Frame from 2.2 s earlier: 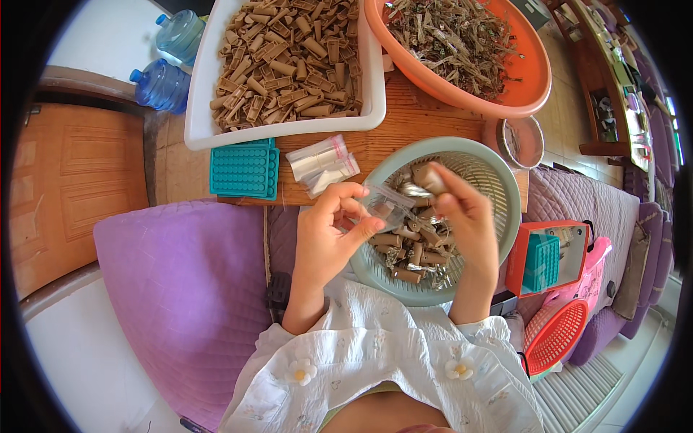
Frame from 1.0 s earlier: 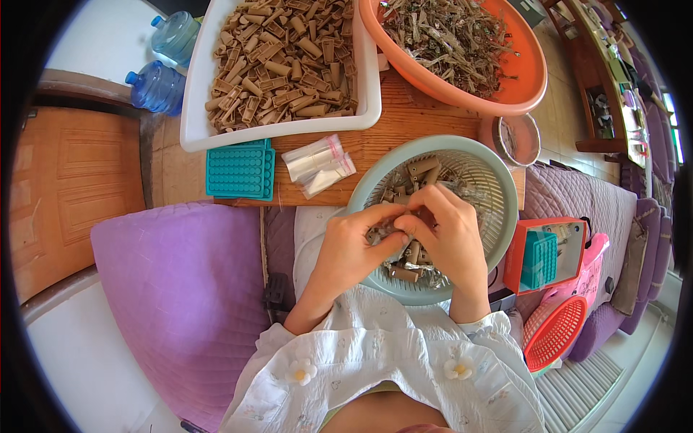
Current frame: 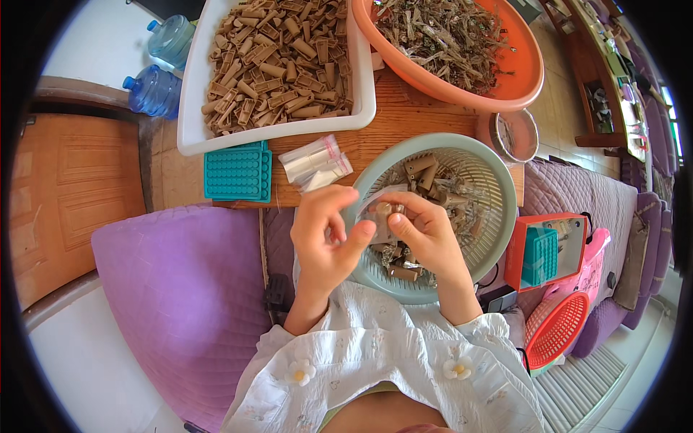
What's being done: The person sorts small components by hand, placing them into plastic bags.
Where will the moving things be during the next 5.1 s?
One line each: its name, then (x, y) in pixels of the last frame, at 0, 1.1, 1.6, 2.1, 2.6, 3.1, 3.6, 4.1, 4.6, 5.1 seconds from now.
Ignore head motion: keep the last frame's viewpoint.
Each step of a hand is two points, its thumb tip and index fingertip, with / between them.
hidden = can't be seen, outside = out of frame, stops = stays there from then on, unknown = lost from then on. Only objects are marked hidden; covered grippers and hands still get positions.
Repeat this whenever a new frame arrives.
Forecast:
small clear plastic bag: (378, 218) (374, 232) (376, 235) (371, 237) (379, 234) (378, 242) (409, 270) (466, 190) hidden hidden
brown cylindrical component with silver cord: (383, 212) (373, 229) (377, 232) (368, 234) (373, 234) (372, 242) (402, 272) (466, 194) hidden hidden
stack of clear plastic bags: (325, 174) (325, 174) (325, 174) (325, 174) (325, 174) (325, 174) (325, 174) (325, 174) (325, 174) (314, 162)
left hand: (375, 223)/(357, 196) (286, 205)/(290, 187) (282, 202)/(298, 197) (308, 217)/(328, 228) (350, 225)/(352, 211) (353, 215)/(352, 221) (378, 240)/(375, 237) (311, 180)/(305, 180) (315, 181)/(297, 168) (302, 168)/(301, 175)
right hand: (389, 216)/(377, 199) (383, 235)/(376, 214) (387, 229)/(379, 213) (379, 229)/(370, 216) (382, 230)/(378, 210) (379, 234)/(371, 220) (430, 233)/(423, 245) (470, 198)/(474, 203) (435, 177)/(425, 161) (475, 179)/(475, 162)

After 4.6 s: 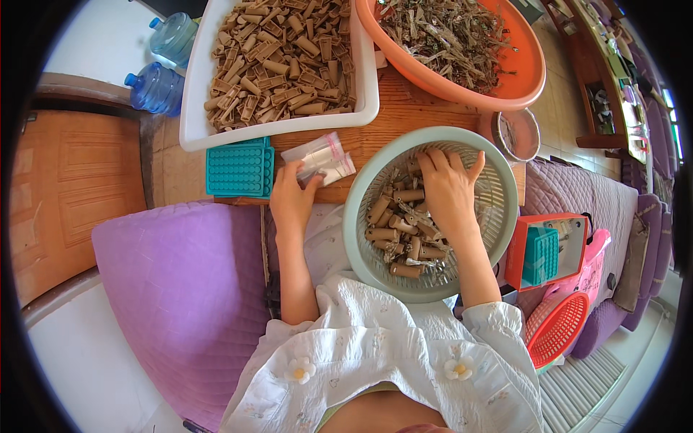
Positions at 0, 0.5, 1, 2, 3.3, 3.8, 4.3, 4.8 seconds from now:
small clear plastic bag: hidden hidden hidden (398, 232) (404, 217) (405, 217) (410, 221) (407, 230)
brown cylindrical component with silver cord: hidden (489, 167) (501, 172) (405, 186) (443, 231) (439, 210) (426, 219) (414, 227)
stack of clear plastic bags: (334, 170) (318, 157) (335, 158) (355, 155) stops
left hand: (318, 177)/(301, 165) (305, 164)/(304, 172) (314, 177)/(311, 159) (392, 220)/(386, 211) (387, 221)/(369, 185) (407, 233)/(395, 190) (404, 234)/(396, 190) (407, 245)/(407, 211)
right hand: (438, 175)/(428, 159) (478, 177)/(478, 160) (510, 181)/(486, 163) (413, 197)/(409, 176) (453, 237)/(450, 212) (446, 222)/(438, 199) (441, 218)/(439, 208) (427, 229)/(427, 215)

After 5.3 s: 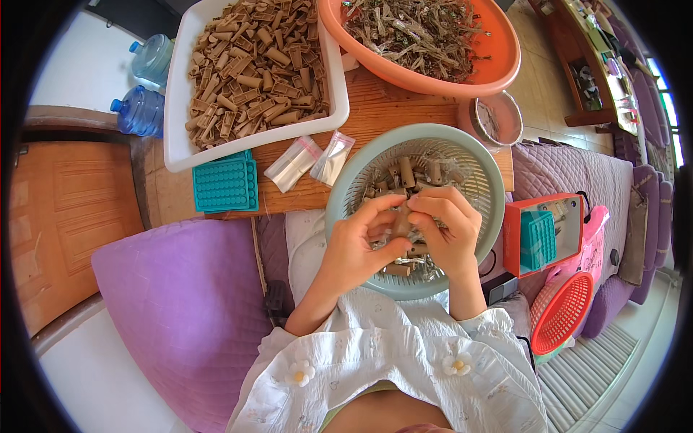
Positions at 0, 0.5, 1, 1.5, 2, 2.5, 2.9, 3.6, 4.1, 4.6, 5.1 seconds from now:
small clear plastic bag: (398, 220) (399, 226) (386, 214) (387, 213) (370, 232) (353, 250) (374, 250) (358, 241) (375, 247) (386, 247) (405, 247)
brown cylindrical component with silver cord: (402, 220) (397, 218) (380, 212) (386, 212) (368, 232) (350, 252) hidden hidden (369, 242) (380, 246) (401, 245)
left hand: (407, 243)/(399, 200) (394, 232)/(387, 190) (385, 223)/(373, 181) (391, 219)/(380, 182) (368, 219)/(376, 208) (314, 204)/(311, 201) (361, 226)/(365, 218) (342, 224)/(342, 224) (328, 234)/(340, 217) (360, 223)/(360, 223) (372, 225)/(370, 223)
right hand: (410, 215)/(412, 202) (403, 243)/(404, 214) (397, 236)/(403, 215) (403, 203)/(392, 188) (380, 227)/(375, 207) (365, 248)/(354, 231) (371, 236)/(366, 214) (367, 250)/(361, 232) (387, 242)/(377, 226) (399, 224)/(384, 217) (445, 209)/(430, 227)

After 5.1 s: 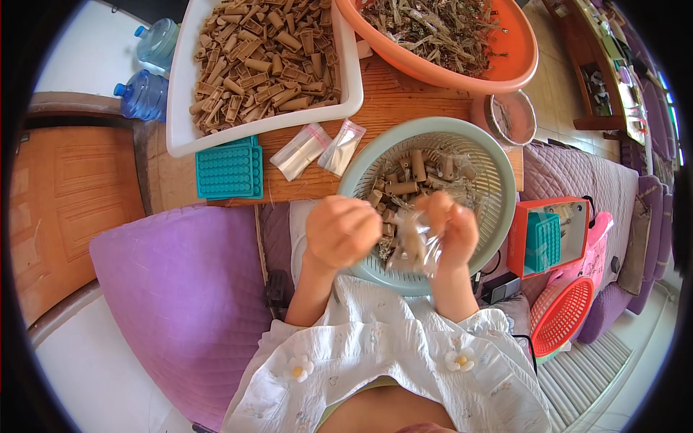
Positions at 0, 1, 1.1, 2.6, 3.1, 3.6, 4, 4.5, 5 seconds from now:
brown cylindrical component with silver cord: hidden (452, 177) (462, 176) (476, 184) (465, 192) hidden hidden hidden hidden
small clear plastic bag: hidden hidden hidden (366, 190) (371, 184) (431, 229) (409, 212) (393, 228) (422, 246)
brown cylindrical component with silver cord: hidden hidden hidden (433, 205) (450, 192) (470, 176) (460, 176) (465, 177) (458, 209)
left hand: (381, 220)/(381, 219) (326, 165)/(325, 156) (325, 166)/(325, 156) (358, 195)/(351, 202) (361, 202)/(356, 196) (413, 238)/(415, 198) (400, 225)/(405, 218) (378, 218)/(396, 201) (401, 247)/(408, 221)
right hand: (458, 208)/(441, 225) (446, 195)/(449, 180) (457, 190)/(458, 176) (490, 189)/(477, 178) (400, 225)/(400, 206) (491, 178)/(464, 159) (477, 177)/(456, 158) (485, 185)/(464, 161) (427, 224)/(435, 183)

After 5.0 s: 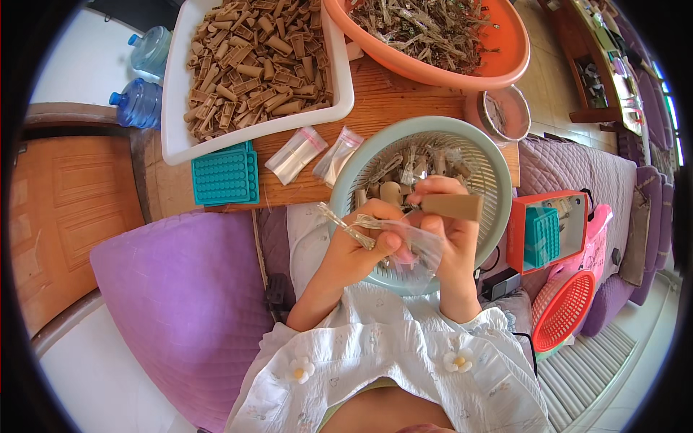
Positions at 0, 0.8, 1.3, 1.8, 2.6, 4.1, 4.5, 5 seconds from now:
small clear plastic bag: (416, 245) (409, 250) (403, 241) (411, 253) (308, 147) hidden hidden hidden
brown cylindrical component with silver cord: (450, 207) (434, 223) (454, 189) (432, 203) (469, 195) (452, 207) (450, 213) (454, 228)
brown cylindrical component with silver cord: hidden hidden hidden hidden (425, 192) (439, 163) hidden hidden
left hand: (395, 247)/(401, 221) (399, 230)/(404, 200) (391, 236)/(390, 215) (398, 246)/(399, 225) (319, 160)/(303, 146) (408, 204)/(397, 207) (414, 218)/(406, 216) (426, 238)/(423, 228)
right hand: (420, 223)/(426, 181) (453, 207)/(430, 214) (475, 182)/(459, 183) (453, 192)/(433, 196) (487, 189)/(476, 189) (480, 194)/(462, 186) (468, 200)/(456, 195) (489, 220)/(463, 214)

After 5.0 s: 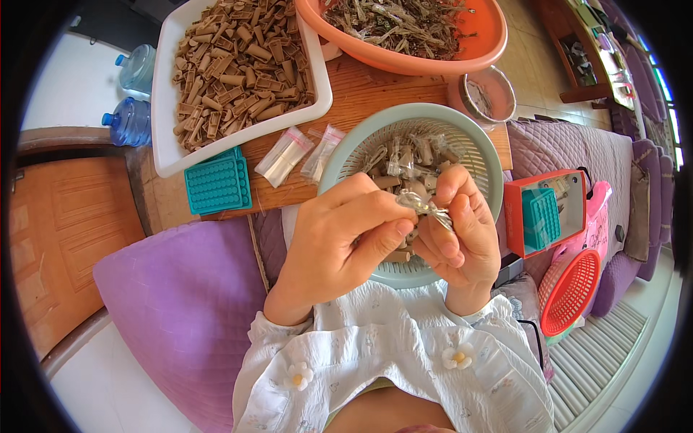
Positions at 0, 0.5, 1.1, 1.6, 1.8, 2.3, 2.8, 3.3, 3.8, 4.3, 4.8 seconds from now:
brown cylindrical component with silver cord: (437, 212) (438, 215) (439, 218) (442, 230) (442, 233) (433, 239) (456, 215) (479, 201) (458, 186) (436, 200) (406, 227)
brown cylindrical component with silver cord: hidden hidden (381, 185) (387, 193) (397, 220) (414, 211) (430, 203) (445, 195) hidden hidden hidden
left hand: (409, 224)/(405, 215) (369, 215)/(364, 212) (345, 205)/(341, 203) (363, 223)/(360, 212) (361, 228)/(363, 216) (380, 217)/(375, 204) (367, 183)/(379, 145) (466, 237)/(450, 173) (424, 223)/(413, 230) (419, 258)/(409, 255) (370, 191)/(365, 194)
right hand: (474, 200)/(445, 196) (481, 203)/(449, 197) (442, 230)/(427, 204) (461, 232)/(420, 210) (466, 236)/(423, 219) (435, 241)/(408, 223) (473, 209)/(447, 208) (500, 196)/(469, 206) (490, 172)/(461, 164) (455, 194)/(437, 184) (418, 216)/(404, 217)

